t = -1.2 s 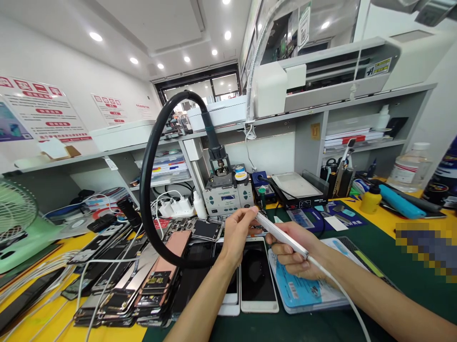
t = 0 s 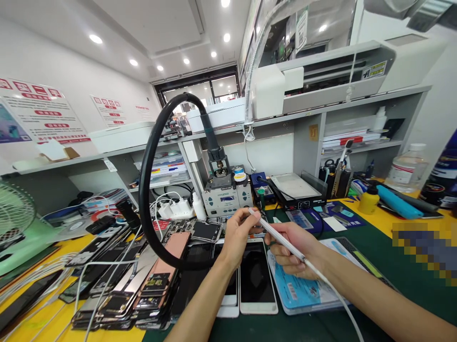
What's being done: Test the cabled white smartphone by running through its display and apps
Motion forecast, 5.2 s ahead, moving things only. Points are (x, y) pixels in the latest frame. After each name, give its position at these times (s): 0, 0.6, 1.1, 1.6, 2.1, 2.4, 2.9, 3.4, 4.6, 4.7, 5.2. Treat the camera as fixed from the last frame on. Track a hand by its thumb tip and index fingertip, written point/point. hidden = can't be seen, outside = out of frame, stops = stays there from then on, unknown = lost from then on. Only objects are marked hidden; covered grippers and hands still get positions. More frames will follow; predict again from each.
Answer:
white smartphone with charging cable: (281, 238) (279, 237) (279, 236) (276, 236) (275, 232) (272, 232) (274, 226) stops
left hand: (258, 213)/(259, 213) (254, 210)/(259, 211) (251, 208)/(258, 209) (256, 213)/(259, 207) (258, 213)/(258, 201) (254, 209)/(256, 203) (258, 213)/(282, 222) (252, 209)/(277, 220) stops
right hand: (266, 228)/(267, 241) (265, 228)/(266, 241) (266, 229)/(267, 241) (267, 224)/(265, 239) (274, 213)/(263, 226) (276, 209)/(258, 221) (276, 218)/(262, 220) (274, 217)/(263, 215) (280, 234)/(263, 217) (279, 233)/(263, 217) (273, 219)/(261, 217)

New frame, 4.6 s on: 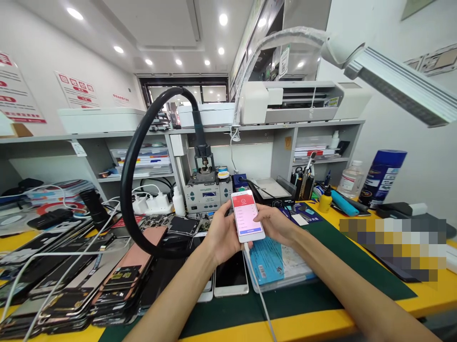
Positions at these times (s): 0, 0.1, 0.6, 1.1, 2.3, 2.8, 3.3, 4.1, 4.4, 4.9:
white smartphone with charging cable: (247, 216) (248, 217) (248, 217) (248, 218) (243, 206) (241, 207) (242, 206) stops
left hand: (236, 201)/(253, 208) (235, 200)/(253, 208) (234, 201)/(253, 209) (236, 202)/(255, 209) (228, 194)/(249, 200) (232, 200)/(244, 206) stops
right hand: (255, 221)/(242, 208) (255, 220)/(242, 208) (250, 209)/(240, 208) (247, 218)/(240, 210) (259, 202)/(247, 195) (257, 199)/(240, 200) (263, 194)/(244, 196) (258, 201)/(248, 195) stops

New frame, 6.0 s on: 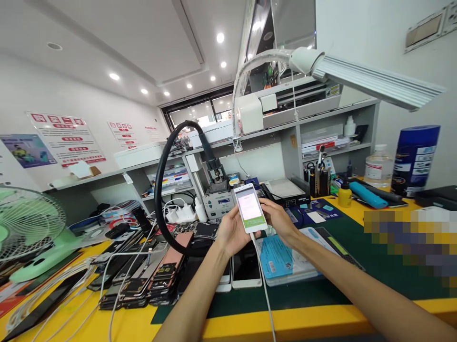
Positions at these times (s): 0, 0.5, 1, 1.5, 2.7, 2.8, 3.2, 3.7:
left hand: (242, 204)/(255, 204) (243, 205)/(259, 204) (242, 204)/(261, 203) (242, 206)/(261, 204) (240, 206)/(263, 206) stops
right hand: (259, 205)/(251, 198) (260, 206)/(252, 197) (262, 201)/(257, 202) (265, 199)/(262, 203) outside outside outside outside

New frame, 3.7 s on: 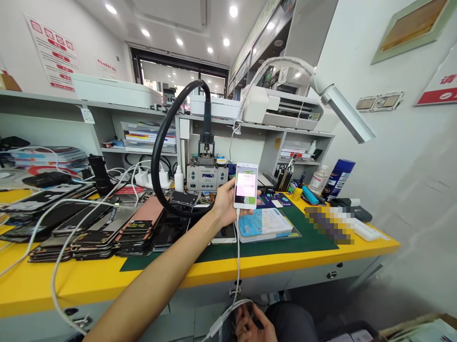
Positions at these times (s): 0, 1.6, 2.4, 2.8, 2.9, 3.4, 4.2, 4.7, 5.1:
white smartphone with charging cable: (246, 186) (245, 189) (241, 191) (245, 193) stops
left hand: (238, 178)/(256, 182) (240, 180)/(257, 186) (236, 183)/(251, 189) (241, 185)/(254, 190) (241, 185)/(254, 190) (240, 190)/(251, 194) (239, 189)/(251, 193) (237, 187)/(251, 193) (235, 189)/(247, 193)
right hand: (250, 303)/(245, 304) (291, 238)/(281, 233) (252, 191)/(240, 186) (256, 196)/(244, 188) (256, 196)/(245, 189) (258, 196)/(246, 188) (258, 199)/(244, 188) stops

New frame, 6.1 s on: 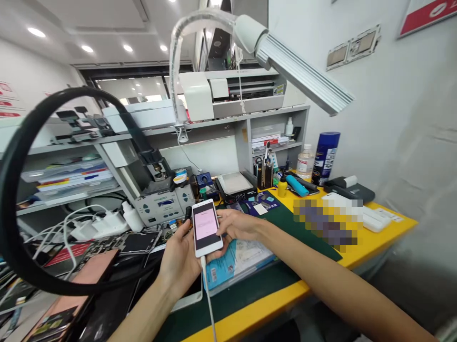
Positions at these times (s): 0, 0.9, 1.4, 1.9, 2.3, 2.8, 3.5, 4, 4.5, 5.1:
left hand: (195, 222)/(212, 218) (194, 221)/(212, 217) (192, 221)/(211, 217) (191, 221)/(210, 217) (192, 221)/(212, 216) (192, 221)/(211, 216) (192, 221)/(212, 215) (192, 221)/(212, 216) (190, 221)/(214, 218) (185, 217)/(212, 215)
right hand: (218, 236)/(207, 223) (216, 239)/(203, 223) (213, 240)/(202, 224) (209, 232)/(202, 223) (213, 243)/(202, 223) (209, 221)/(203, 222) (208, 231)/(203, 223) (211, 211)/(201, 223) (211, 209)/(198, 221) (215, 206)/(203, 218)

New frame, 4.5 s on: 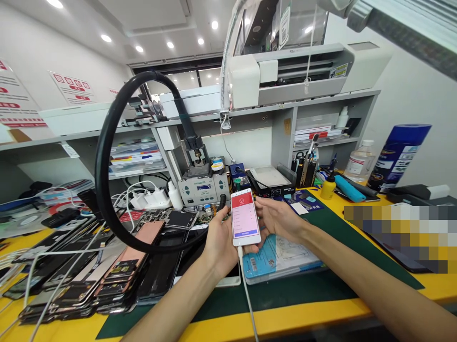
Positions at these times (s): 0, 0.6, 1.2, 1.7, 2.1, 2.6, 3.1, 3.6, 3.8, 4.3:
left hand: (232, 207)/(254, 208) (230, 201)/(254, 204) (231, 203)/(251, 203) (236, 204)/(257, 206) (237, 205)/(257, 208) (237, 205)/(257, 207) (236, 205)/(256, 208) (241, 208)/(257, 208) (243, 210)/(257, 209) (243, 211)/(257, 211)
right hand: (255, 198)/(239, 208) (258, 195)/(245, 206) (257, 227)/(242, 209) (256, 195)/(244, 207) stops

